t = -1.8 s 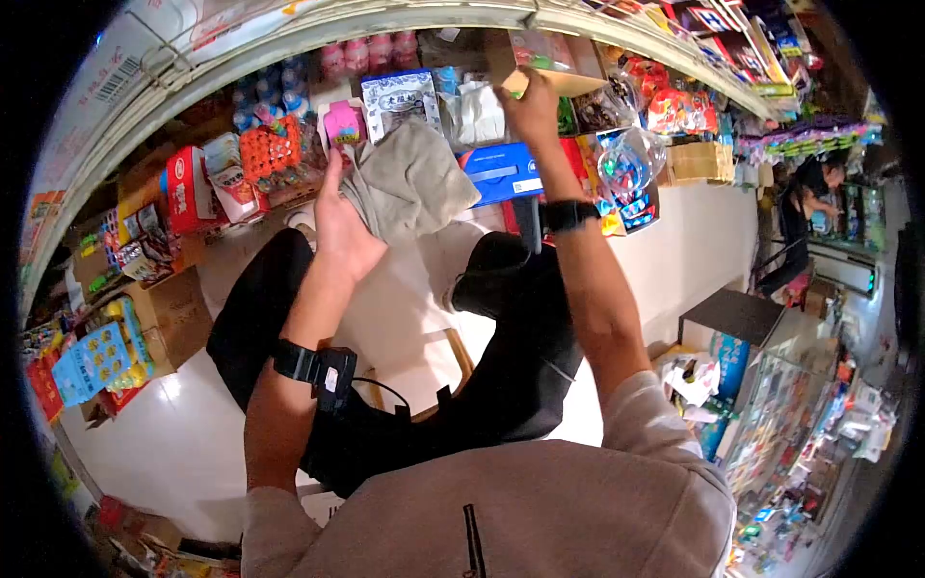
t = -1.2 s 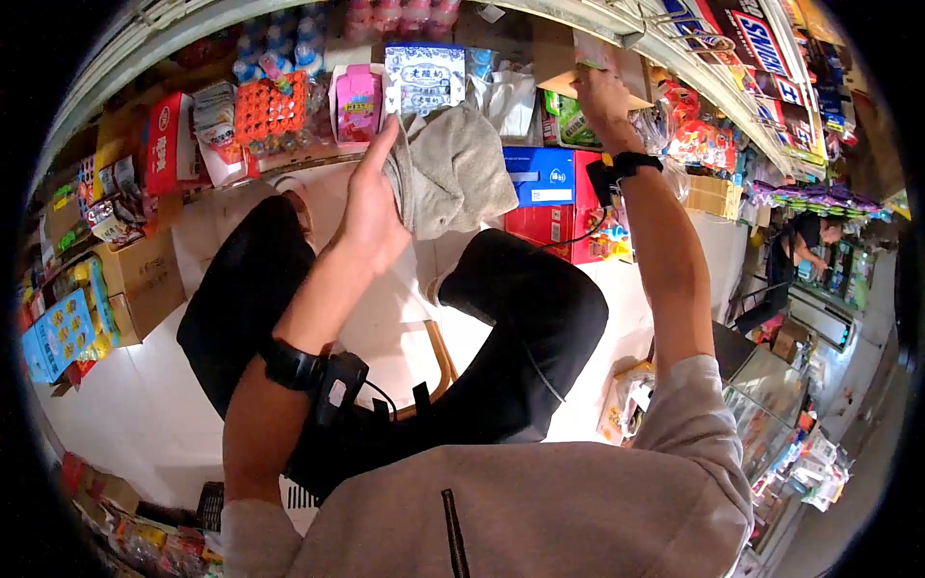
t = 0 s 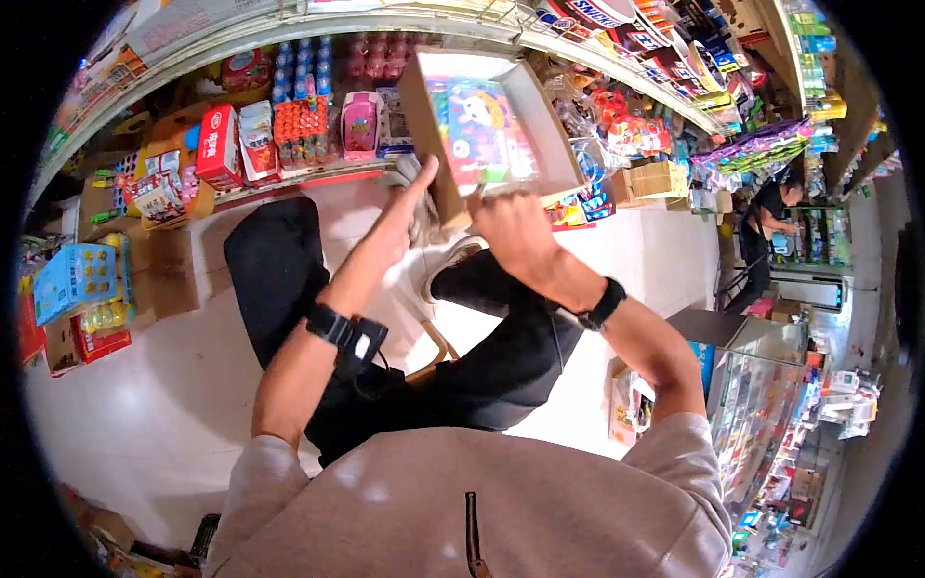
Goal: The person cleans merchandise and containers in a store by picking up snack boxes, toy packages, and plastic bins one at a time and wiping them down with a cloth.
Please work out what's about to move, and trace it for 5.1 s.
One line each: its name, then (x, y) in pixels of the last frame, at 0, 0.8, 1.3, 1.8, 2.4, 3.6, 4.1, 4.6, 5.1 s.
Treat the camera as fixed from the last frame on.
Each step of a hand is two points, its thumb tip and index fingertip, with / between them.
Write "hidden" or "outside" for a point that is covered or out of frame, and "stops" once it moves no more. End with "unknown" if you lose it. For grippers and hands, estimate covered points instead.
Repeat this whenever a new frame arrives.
grey cleaning cloth: (416, 199) (374, 268) (388, 221) (431, 172) (440, 175) (501, 147) (477, 135) (484, 267) (405, 209)
open cardboard box with marker pack: (488, 133) (492, 215) (534, 232) (513, 246) (510, 260) (568, 267) (529, 272) (564, 235) (595, 226)
left hand: (437, 161)/(450, 173) (422, 296)/(409, 262) (396, 234)/(398, 211) (452, 210)/(453, 179) (463, 214)/(469, 170) (522, 174)/(517, 139) (492, 148)/(502, 120) (491, 318)/(502, 257) (415, 227)/(410, 228)
right hand: (494, 218)/(492, 214) (571, 251)/(547, 242) (614, 288)/(597, 267) (599, 301)/(586, 274) (593, 313)/(579, 297) (621, 320)/(597, 296) (601, 315)/(577, 291) (612, 304)/(591, 279) (592, 308)/(607, 278)

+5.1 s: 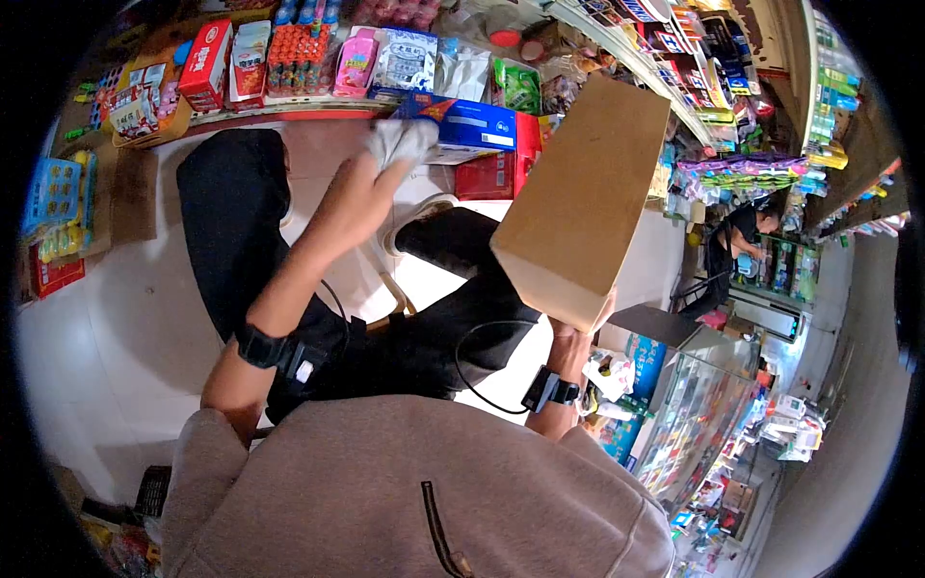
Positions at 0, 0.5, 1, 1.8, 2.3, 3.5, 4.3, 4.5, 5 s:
grey cleaning cloth: (402, 142) (510, 97) (451, 244) (498, 89) (456, 237) (419, 144) (363, 142) (385, 145) (345, 143)
open cardboard box with marker pack: (585, 199) (525, 220) (547, 205) (511, 225) (547, 193) (548, 187) (529, 182) (530, 183) (490, 190)
left hand: (410, 162)/(402, 164) (530, 130)/(540, 97) (456, 302)/(468, 265) (527, 116)/(536, 86) (466, 296)/(477, 243) (455, 187)/(450, 139) (392, 146)/(396, 130) (431, 153)/(431, 136) (379, 174)/(376, 133)
right hand: (569, 280)/(588, 254) (585, 286)/(574, 252) (591, 279)/(572, 250) (584, 286)/(572, 254) (595, 270)/(581, 242) (593, 268)/(564, 233) (565, 268)/(557, 239) (535, 266)/(527, 240) (587, 279)/(570, 251)

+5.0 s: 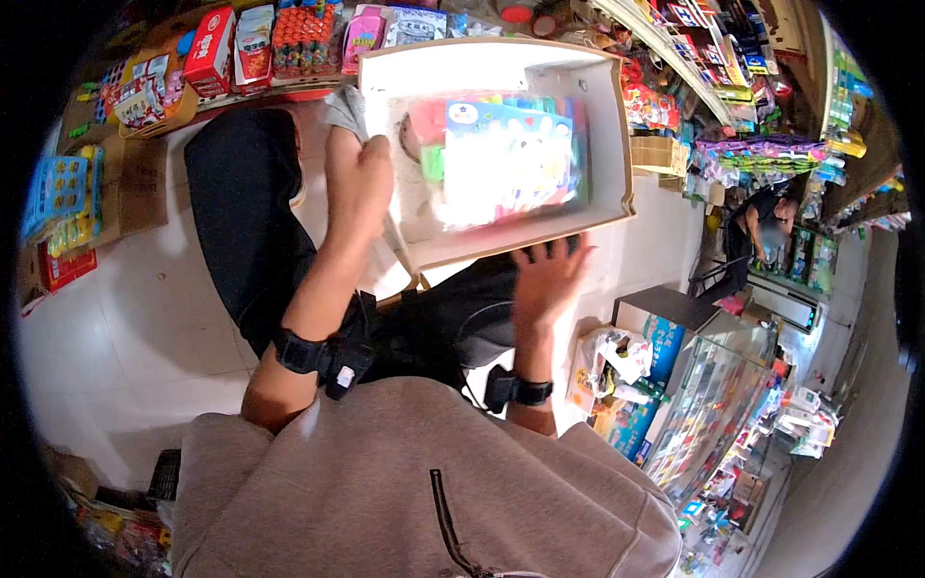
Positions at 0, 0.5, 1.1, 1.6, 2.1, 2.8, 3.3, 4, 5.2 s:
grey cleaning cloth: (347, 113) (369, 100) (423, 104) (498, 208) (401, 221) (408, 101) (426, 142) (460, 276) (500, 111)
open cardboard box with marker pack: (499, 156) (497, 175) (535, 166) (579, 145) (599, 149) (561, 195) (542, 198) (590, 135) (571, 193)
left hand: (383, 142)/(380, 102) (398, 144)/(392, 100) (463, 130)/(453, 104) (508, 269)/(530, 212) (371, 205)/(392, 187) (424, 87)/(442, 80) (454, 181)/(454, 152) (449, 309)/(457, 293) (536, 166)/(537, 121)
right hand: (603, 251)/(586, 223) (599, 232)/(579, 215) (630, 250)/(614, 219) (637, 244)/(612, 214) (650, 254)/(624, 225) (666, 284)/(656, 254) (645, 270)/(634, 235) (641, 241)/(622, 211) (648, 246)/(624, 204)

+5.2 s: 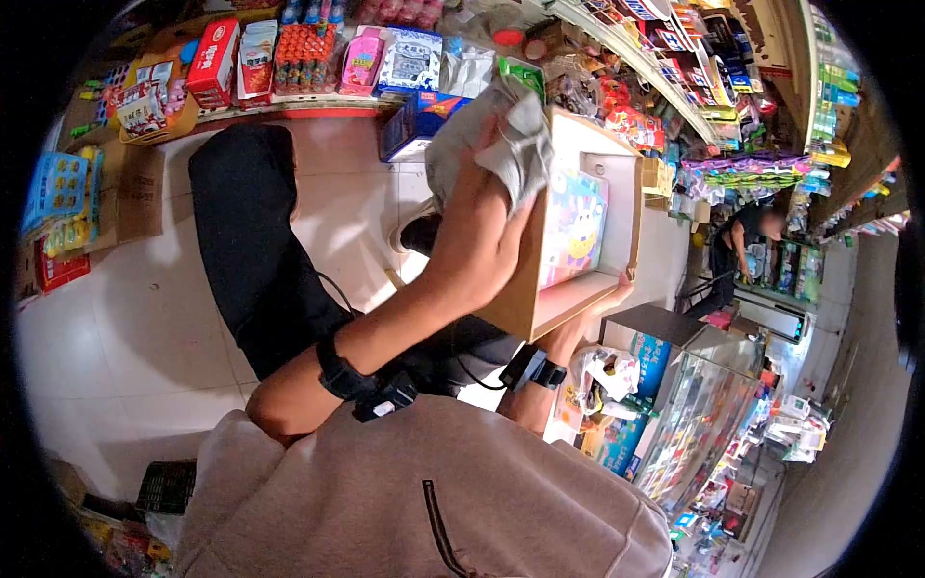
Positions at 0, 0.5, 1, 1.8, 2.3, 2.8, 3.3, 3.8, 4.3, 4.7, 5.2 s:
grey cleaning cloth: (499, 142) (520, 265) (444, 90) (475, 270) (465, 84) (445, 208) (378, 130) (327, 87) (407, 67) (373, 38) (417, 56)
open cardboard box with marker pack: (561, 217) (576, 170) (571, 183) (586, 152) (554, 190) (548, 168) (520, 153) (475, 192) (493, 189) (466, 206) (470, 234)
left hand: (531, 194)/(532, 151) (517, 320)/(553, 276) (478, 126)/(480, 110) (471, 309)/(487, 277) (493, 104)/(498, 89) (471, 251)/(473, 233) (397, 147)/(400, 121) (322, 105)/(336, 85) (392, 87)/(402, 70) (348, 55)/(368, 37) (394, 59)/(405, 30)
right hand: (634, 266)/(611, 226) (646, 256)/(625, 216) (646, 259)/(625, 221) (645, 243)/(629, 209) (640, 261)/(620, 218) (639, 249)/(626, 215) (586, 260)/(572, 235) (594, 278)/(552, 240) (587, 246)/(556, 224) (605, 269)/(552, 242) (563, 276)/(536, 248)

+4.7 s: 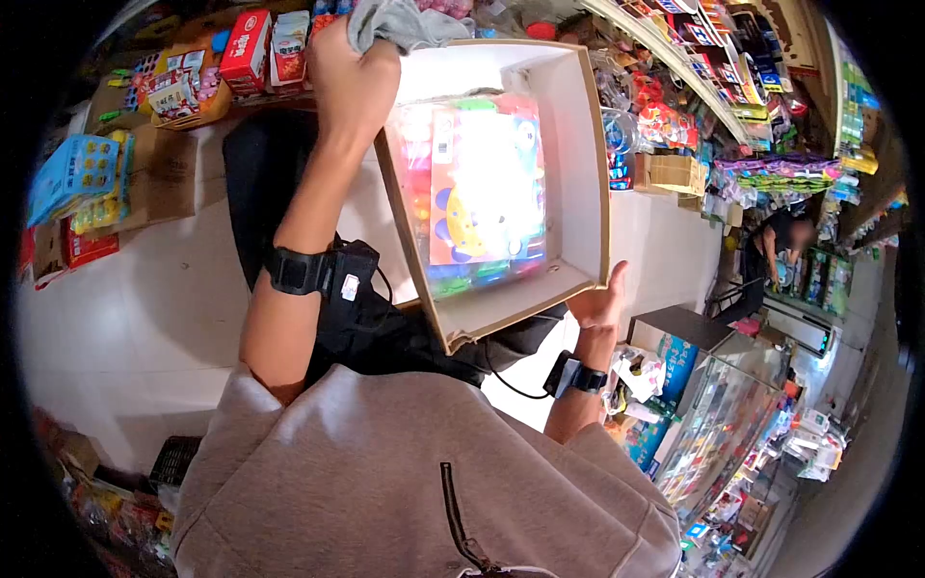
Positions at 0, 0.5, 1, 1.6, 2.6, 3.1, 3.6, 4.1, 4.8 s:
grey cleaning cloth: (402, 25) (445, 42) (477, 58) (437, 76) (400, 113) (437, 136) (405, 150) (443, 108) (436, 171)
open cardboard box with marker pack: (494, 188) (500, 219) (522, 202) (531, 190) (518, 194) (547, 167) (530, 170) (533, 195) (614, 186)
left hand: (379, 41)/(397, 25) (422, 45)/(433, 17) (495, 74)/(494, 59) (461, 43)/(482, 63) (425, 64)/(453, 74) (457, 147)/(467, 144) (425, 137)/(439, 145) (467, 118)/(469, 113) (428, 152)/(445, 157)
right hand: (633, 259)/(581, 231) (590, 264)/(565, 236) (598, 267)/(581, 238) (596, 284)/(585, 243) (582, 285)/(593, 232) (586, 254)/(602, 219) (589, 254)/(607, 207) (590, 276)/(588, 238) (643, 270)/(628, 240)

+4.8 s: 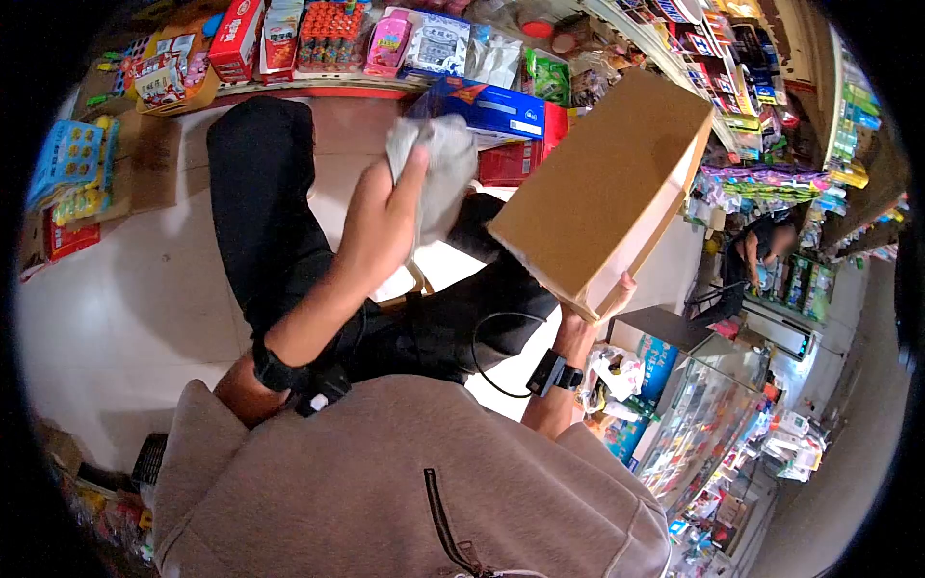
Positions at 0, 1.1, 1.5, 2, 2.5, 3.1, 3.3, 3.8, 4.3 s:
grey cleaning cloth: (434, 171) (450, 197) (430, 131) (375, 201) (416, 100) (501, 183) (457, 206) (505, 167) (428, 245)
open cardboard box with marker pack: (607, 191) (559, 193) (554, 185) (512, 183) (524, 180) (581, 174) (589, 173) (610, 172) (612, 181)
left hand: (427, 150)/(443, 155) (452, 172)/(470, 172) (474, 160)/(473, 124) (406, 156)/(415, 128) (441, 85)/(448, 92) (492, 230)/(492, 217) (438, 207)/(451, 202) (512, 208)/(508, 195) (401, 194)/(417, 192)
right hand: (633, 275)/(619, 245) (601, 263)/(576, 231) (565, 266)/(561, 233) (612, 272)/(595, 242) (595, 270)/(589, 238) (617, 270)/(602, 239) (631, 274)/(616, 241) (651, 280)/(636, 245) (651, 281)/(628, 251)

